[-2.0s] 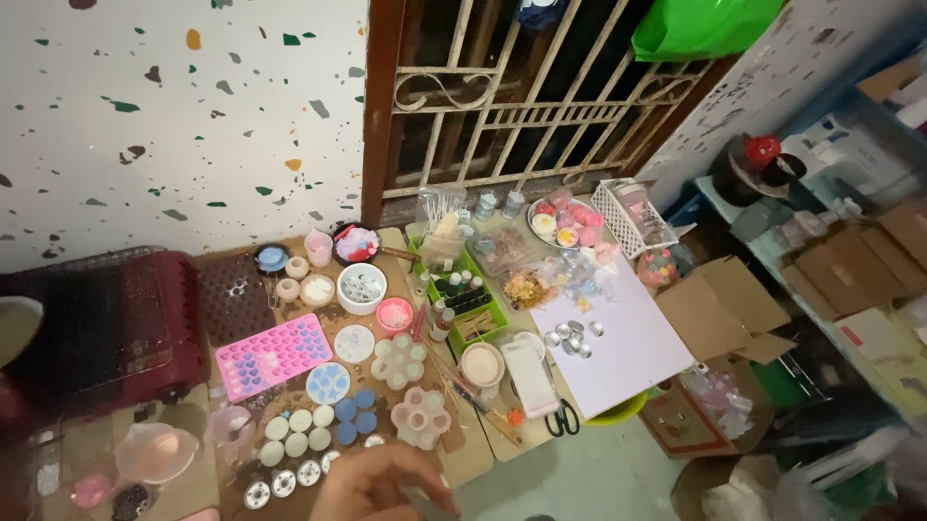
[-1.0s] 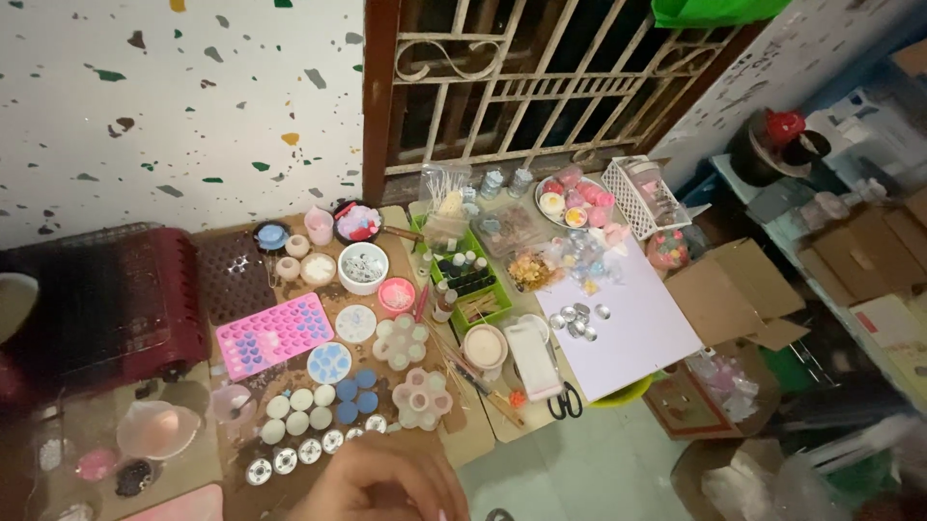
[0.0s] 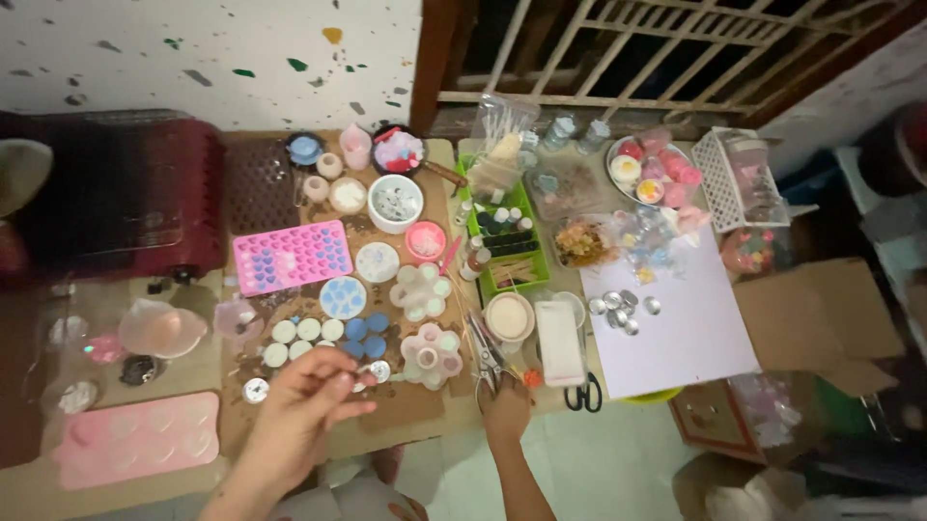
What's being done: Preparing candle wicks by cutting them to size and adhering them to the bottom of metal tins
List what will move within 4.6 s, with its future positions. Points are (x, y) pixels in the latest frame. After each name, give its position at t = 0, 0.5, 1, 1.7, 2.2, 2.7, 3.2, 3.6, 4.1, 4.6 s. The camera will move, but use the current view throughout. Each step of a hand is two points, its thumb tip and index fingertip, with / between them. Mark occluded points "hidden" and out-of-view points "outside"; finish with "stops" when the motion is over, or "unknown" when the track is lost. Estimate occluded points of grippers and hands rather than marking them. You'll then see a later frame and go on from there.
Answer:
white roll of glue dots: (427, 357) (427, 357) (427, 357) (443, 377) (460, 400) (444, 484) (448, 486) (458, 492) (451, 512) outside
short candle wick with metal tab: (361, 372) (399, 411) (419, 437) (492, 398) (475, 421) (504, 463) (504, 461) (501, 463) (495, 479) (496, 503)
left hand: (347, 381)/(354, 368) (386, 420)/(389, 380) (418, 447)/(422, 429) (433, 377)/(425, 347) (457, 424)/(466, 391) (419, 516)/(479, 467) outside/(488, 465) outside/(493, 454) outside/(488, 470) outside/(487, 495)
right hand: (487, 382)/(501, 376) (403, 426)/(400, 407) (433, 450)/(432, 445) (489, 419)/(483, 414) (478, 431)/(479, 421) (513, 468)/(509, 457) (512, 475)/(509, 468) (500, 478)/(507, 469) (488, 489)/(499, 492) outside/(503, 517)

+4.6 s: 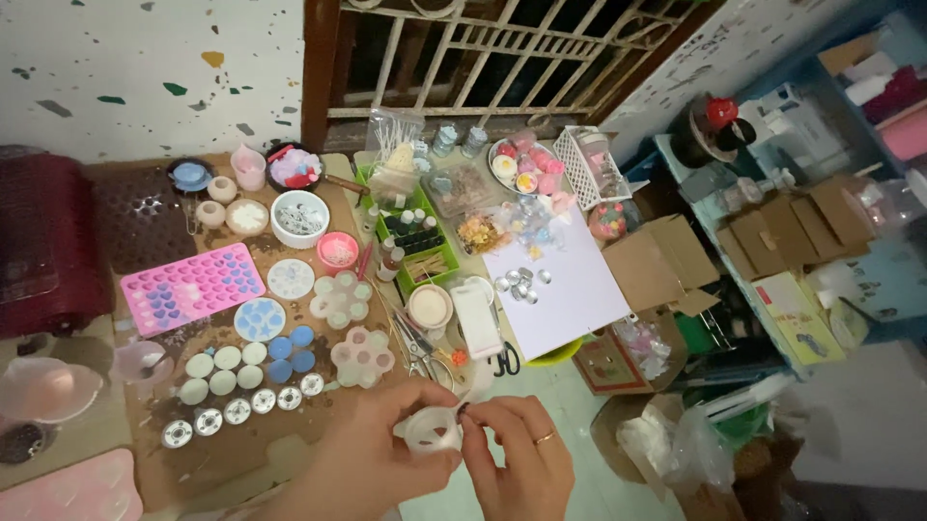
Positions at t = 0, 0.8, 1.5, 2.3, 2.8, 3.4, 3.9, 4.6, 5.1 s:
white roll of glue dots: (432, 433) (439, 460) (442, 464) (434, 445) (441, 449) (441, 457) (427, 434) (381, 382) (364, 362)
short candle wick with metal tab: (462, 411) (482, 436) (481, 439) (490, 422) (476, 427) (478, 431) (526, 390) (457, 420) hidden
left hand: (444, 463)/(454, 411) (442, 496)/(465, 442) (445, 500)/(474, 450) (441, 480)/(466, 429) (443, 483)/(463, 427) (447, 494)/(473, 438) (433, 462)/(454, 406) (391, 372)/(382, 352) (502, 405)/(511, 392)
right hand: (467, 427)/(470, 417) (487, 456)/(486, 443) (489, 458)/(487, 442) (494, 439)/(493, 421) (478, 442)/(479, 427) (484, 442)/(482, 426) (525, 400)/(526, 391) (465, 424)/(463, 417) (492, 434)/(497, 416)

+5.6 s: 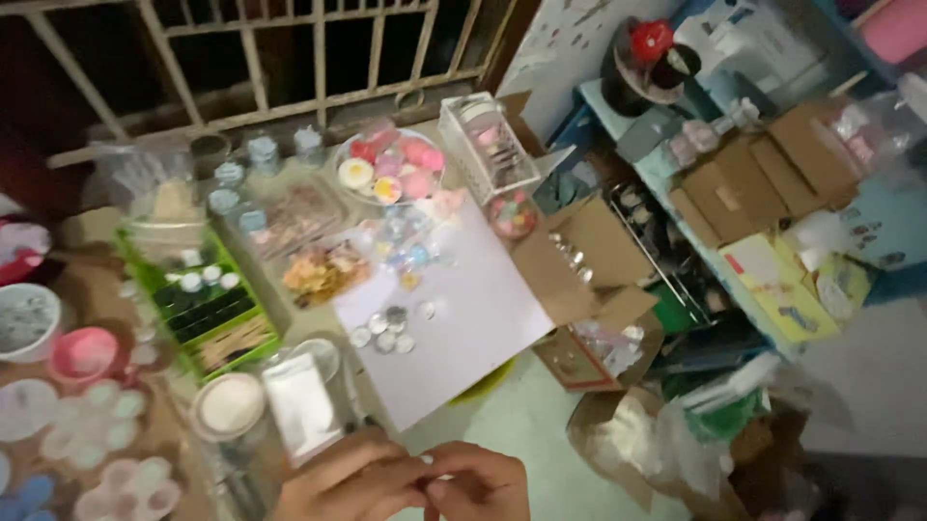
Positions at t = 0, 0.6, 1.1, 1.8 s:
short candle wick with metal tab: hidden (513, 406) (511, 383) (494, 384)
left hand: (423, 496)/(417, 473) (504, 417)/(508, 408) (506, 380)/(510, 384) (495, 378)/(488, 375)
right hand: (435, 487)/(426, 471) (513, 414)/(522, 389) (516, 393)/(510, 378) (506, 391)/(495, 385)

